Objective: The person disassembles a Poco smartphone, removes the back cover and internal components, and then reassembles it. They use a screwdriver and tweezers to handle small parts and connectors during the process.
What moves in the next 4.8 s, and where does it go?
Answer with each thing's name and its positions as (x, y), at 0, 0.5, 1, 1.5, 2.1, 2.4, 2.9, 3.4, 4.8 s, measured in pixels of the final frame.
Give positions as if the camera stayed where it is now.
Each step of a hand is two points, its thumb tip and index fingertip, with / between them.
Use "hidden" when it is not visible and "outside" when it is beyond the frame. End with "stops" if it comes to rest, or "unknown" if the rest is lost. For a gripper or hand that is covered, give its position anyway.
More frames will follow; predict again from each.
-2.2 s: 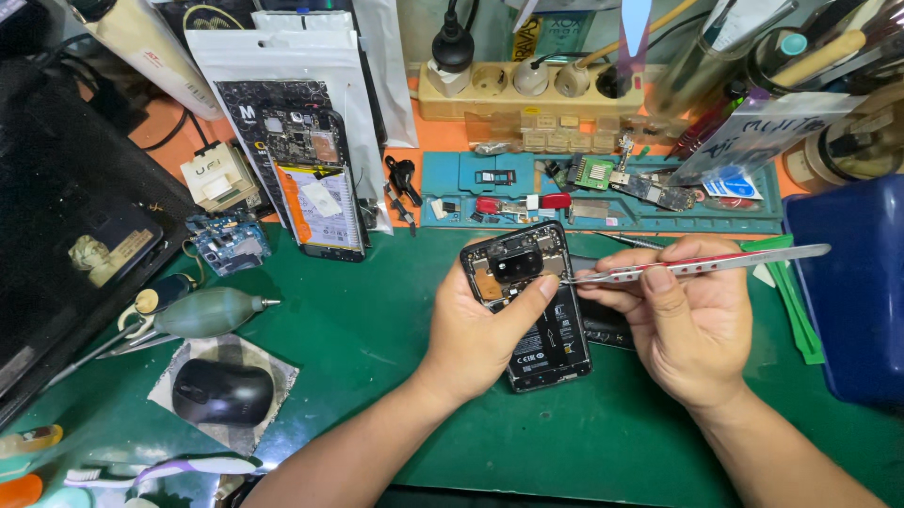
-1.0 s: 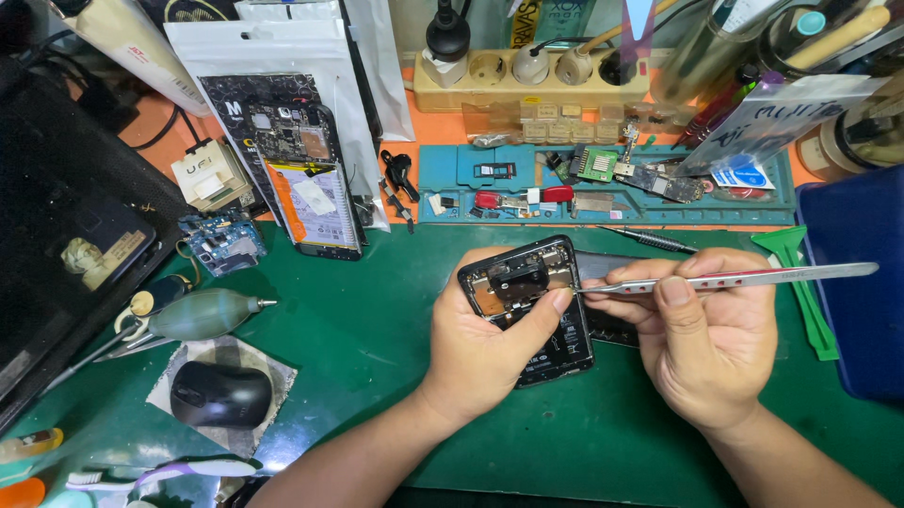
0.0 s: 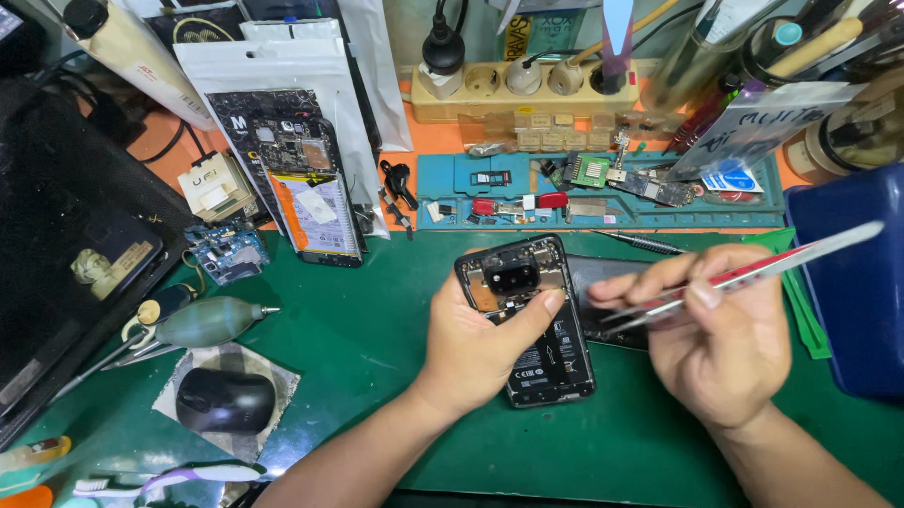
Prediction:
black Poco smartphone: (527, 322) (528, 323) (534, 333) (538, 333) (537, 337) (538, 338) (540, 339) (536, 327) (526, 302)
silver and red tweezers: (744, 275) (637, 289) (651, 299) (651, 293) (648, 300) (655, 304) (651, 296) (659, 230) (739, 303)
left hand: (555, 296)/(535, 272) (558, 296)/(539, 276) (569, 309)/(545, 275) (566, 312)/(553, 281) (567, 314)/(556, 284) (569, 313)/(557, 283) (569, 316)/(558, 284) (513, 259)/(530, 250) (477, 251)/(484, 202)
right hand: (697, 291)/(696, 279) (578, 314)/(578, 296) (588, 316)/(589, 303) (593, 313)/(594, 303) (592, 316)/(590, 308) (596, 313)/(593, 299) (593, 313)/(592, 302) (667, 261)/(664, 258) (529, 372)/(532, 279)

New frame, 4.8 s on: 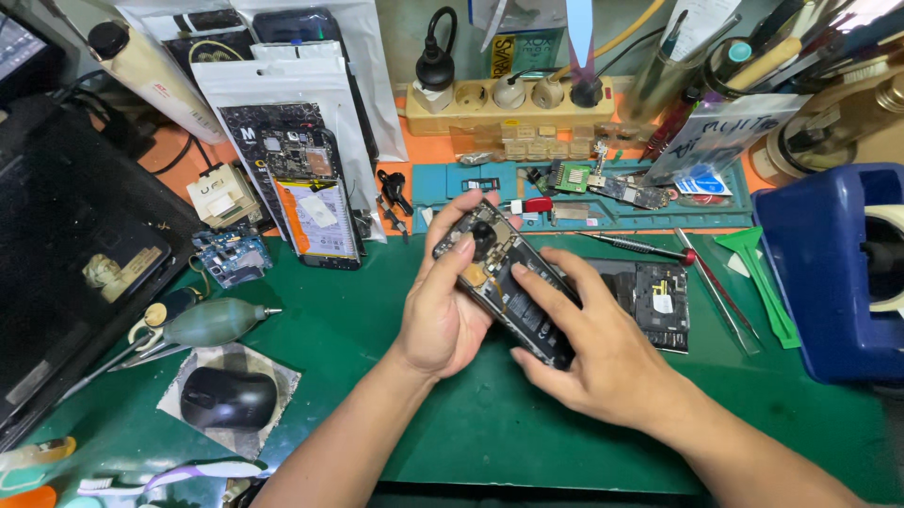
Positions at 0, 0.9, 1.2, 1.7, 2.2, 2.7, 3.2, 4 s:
black Poco smartphone: (516, 289) (557, 338) (541, 344) stops
left hand: (470, 242)/(476, 199) (532, 311)/(533, 298) (526, 315)/(524, 300) (522, 321)/(519, 312) (529, 334)/(527, 320) (528, 325)/(522, 312) (529, 320)/(526, 311) (526, 318)/(522, 312)
right hand: (520, 357)/(521, 269) (568, 330)/(517, 327) (558, 333)/(504, 308) (558, 335)/(508, 323) (567, 333)/(511, 322) (561, 337)/(522, 351) (560, 333)/(520, 347) (557, 329)/(514, 346)

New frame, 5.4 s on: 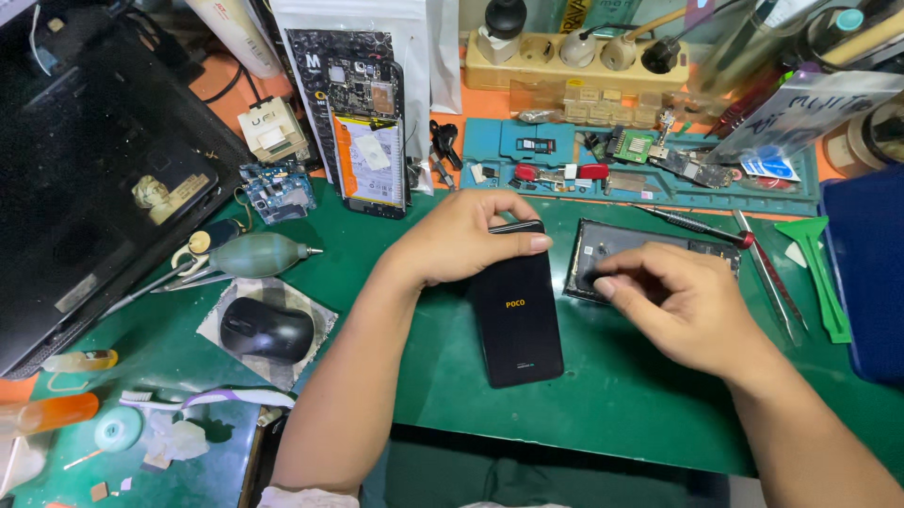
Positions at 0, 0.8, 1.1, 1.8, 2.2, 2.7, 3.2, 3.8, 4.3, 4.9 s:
black Poco smartphone: (514, 303) (533, 289) (539, 283) (534, 286) (535, 288) (544, 293) stops
left hand: (540, 245)/(540, 230) (555, 221)/(546, 160) (563, 213)/(554, 160) (551, 224)/(546, 206) (551, 226)/(545, 208) (533, 191)/(534, 184) (537, 152)/(535, 144) (537, 145)/(534, 139) (521, 150)/(518, 155) (579, 198)/(572, 200)
right hand: (603, 286)/(601, 272) (771, 260)/(699, 371) (762, 258)/(692, 358) (737, 267)/(741, 270) (681, 299)/(680, 269) (689, 256)/(682, 248) (668, 257)/(666, 241) (665, 255)/(667, 241) (675, 248)/(677, 236) (665, 242)/(669, 217)

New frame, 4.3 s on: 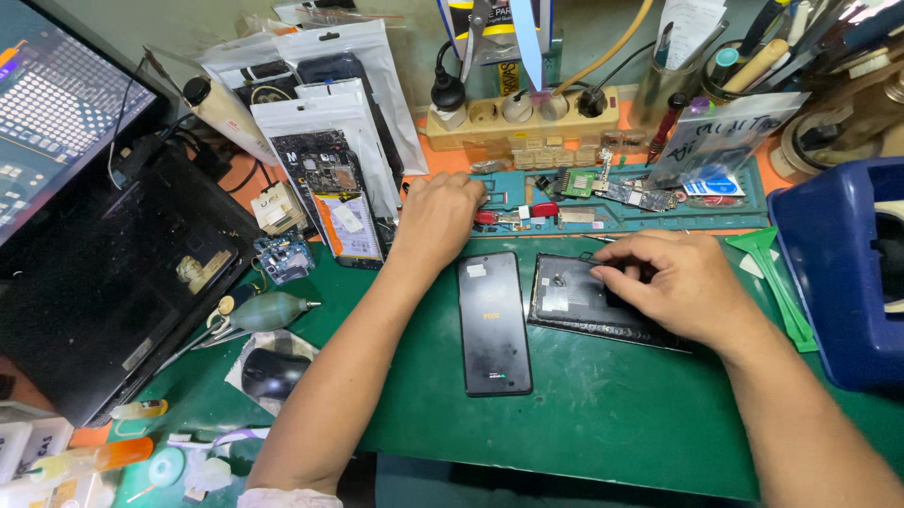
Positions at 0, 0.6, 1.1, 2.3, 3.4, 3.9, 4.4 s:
small white SIM card: hidden hidden (527, 256) (538, 271) (541, 278) (538, 276) (558, 276)
black SIM tray: (593, 262) (577, 255) (556, 256) (549, 268) (542, 279) (537, 277) (559, 278)
left hand: (472, 200)/(472, 204) (505, 238)/(496, 241) (524, 262)/(525, 247) (532, 277)/(531, 263) (536, 281)/(528, 253) (522, 271)/(521, 242) (544, 335)/(471, 269)
right hand: (597, 273)/(599, 262) (589, 269)/(588, 247) (574, 275)/(576, 248) (561, 285)/(561, 260) (545, 281)/(542, 273) (543, 281)/(542, 271) (560, 287)/(558, 269)

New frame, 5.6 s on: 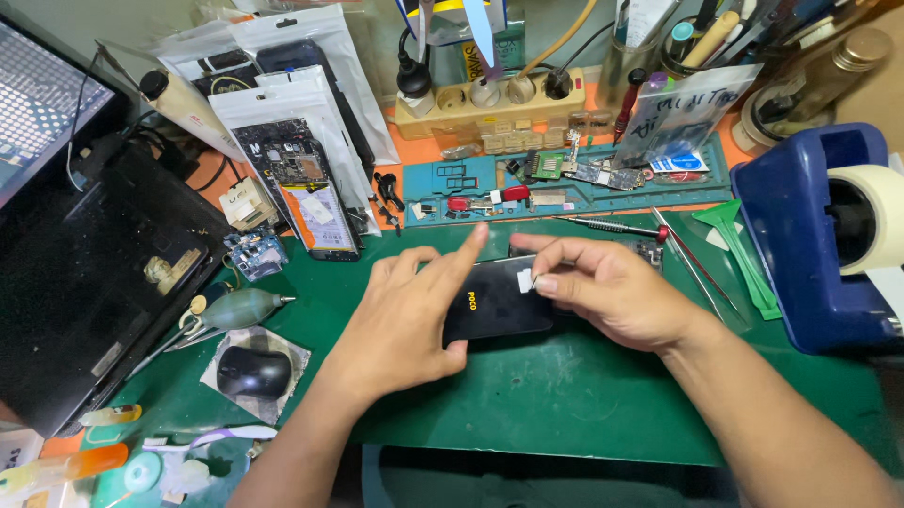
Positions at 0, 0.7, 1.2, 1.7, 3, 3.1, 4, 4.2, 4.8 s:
black Poco smartphone: (477, 301) (492, 195) (440, 209) (430, 221) (461, 229) (442, 223) (412, 221) (431, 222) (479, 281)
small white SIM card: (537, 281) (570, 233) (543, 255) (516, 277) hidden hidden hidden hidden hidden
black SIM tray: (538, 282) (571, 235) (513, 272) (516, 277) (535, 277) (524, 270) (499, 265) hidden hidden
left hand: (455, 350)/(479, 232) (482, 238)/(382, 165) (478, 251)/(471, 222) (492, 277)/(483, 259) (510, 280)/(494, 263) (497, 267)/(478, 237) (481, 263)/(468, 243) (488, 273)/(472, 242) (464, 268)/(454, 257)
right hand: (539, 284)/(537, 280) (581, 243)/(583, 226) (523, 277)/(519, 264) (527, 282)/(523, 274) (530, 291)/(549, 258) (526, 293)/(542, 249) (499, 310)/(503, 274) (520, 299)/(517, 264) (555, 316)/(539, 296)

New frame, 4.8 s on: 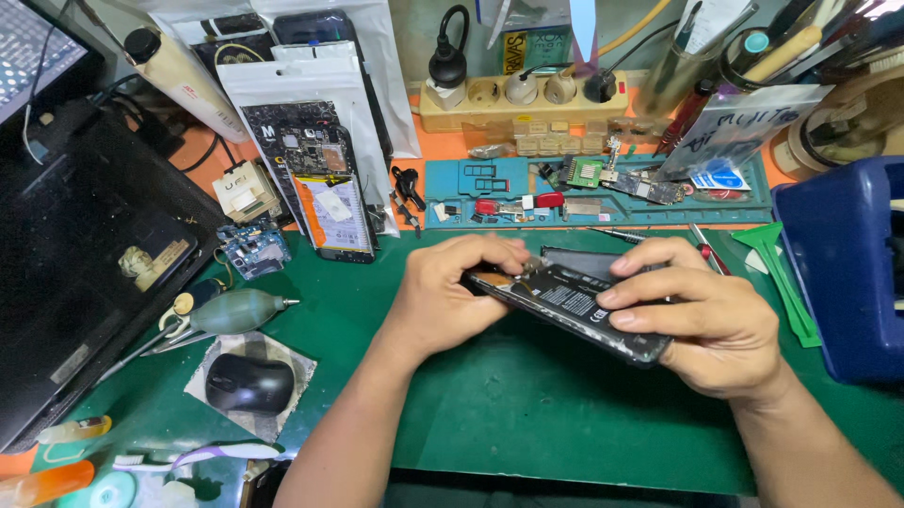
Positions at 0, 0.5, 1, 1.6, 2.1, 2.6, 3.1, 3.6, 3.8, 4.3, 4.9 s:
black Poco smartphone: (568, 308) (552, 285) (550, 282) (552, 295) (510, 275) (500, 264) (485, 248) (489, 252) (492, 254) (499, 260) (502, 263)
left hand: (522, 283)/(516, 271) (486, 297)/(449, 256) (490, 296)/(499, 290) (504, 302)/(490, 279) (452, 230)/(474, 213) (437, 238)/(534, 207) (422, 225)/(513, 195) (426, 228)/(522, 198) (427, 226)/(528, 207) (439, 232)/(533, 210) (441, 234)/(541, 216)
right hand: (641, 347)/(622, 323) (661, 291)/(629, 302) (658, 285)/(631, 296) (628, 288)/(624, 283) (547, 318)/(534, 297) (692, 235)/(651, 243) (758, 191)/(711, 209) (647, 236)/(652, 242) (626, 248)/(632, 251) stops

